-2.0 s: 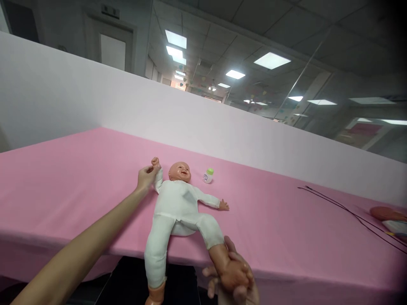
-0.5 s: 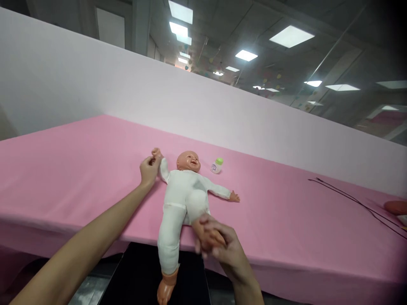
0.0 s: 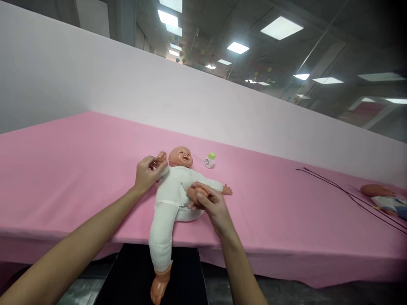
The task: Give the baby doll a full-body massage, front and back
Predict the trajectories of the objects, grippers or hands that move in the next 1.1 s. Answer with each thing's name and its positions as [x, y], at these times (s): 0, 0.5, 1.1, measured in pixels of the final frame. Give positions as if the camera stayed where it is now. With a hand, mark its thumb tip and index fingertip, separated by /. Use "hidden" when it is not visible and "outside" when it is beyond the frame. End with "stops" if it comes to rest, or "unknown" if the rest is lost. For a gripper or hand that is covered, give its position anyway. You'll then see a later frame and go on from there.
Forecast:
left hand: [166, 163]/[160, 169] [140, 153]/[139, 160] [173, 174]/[168, 174]
right hand: [199, 192]/[192, 185] [209, 246]/[201, 234] [185, 194]/[184, 186]

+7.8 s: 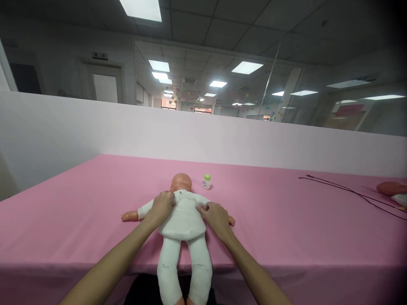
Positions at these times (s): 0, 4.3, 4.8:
left hand: [171, 201]/[173, 204] [176, 219]/[177, 226] [174, 226]/[176, 233]

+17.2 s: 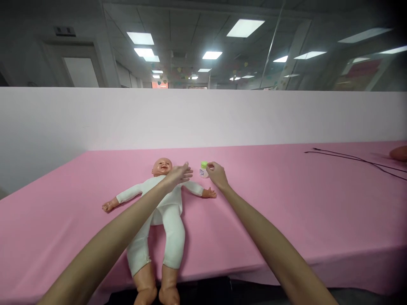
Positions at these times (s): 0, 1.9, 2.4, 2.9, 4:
right hand: [206, 167]/[205, 166] [155, 141]/[159, 134] [170, 157]/[164, 163] [166, 162]/[169, 163] [162, 168]/[162, 163]

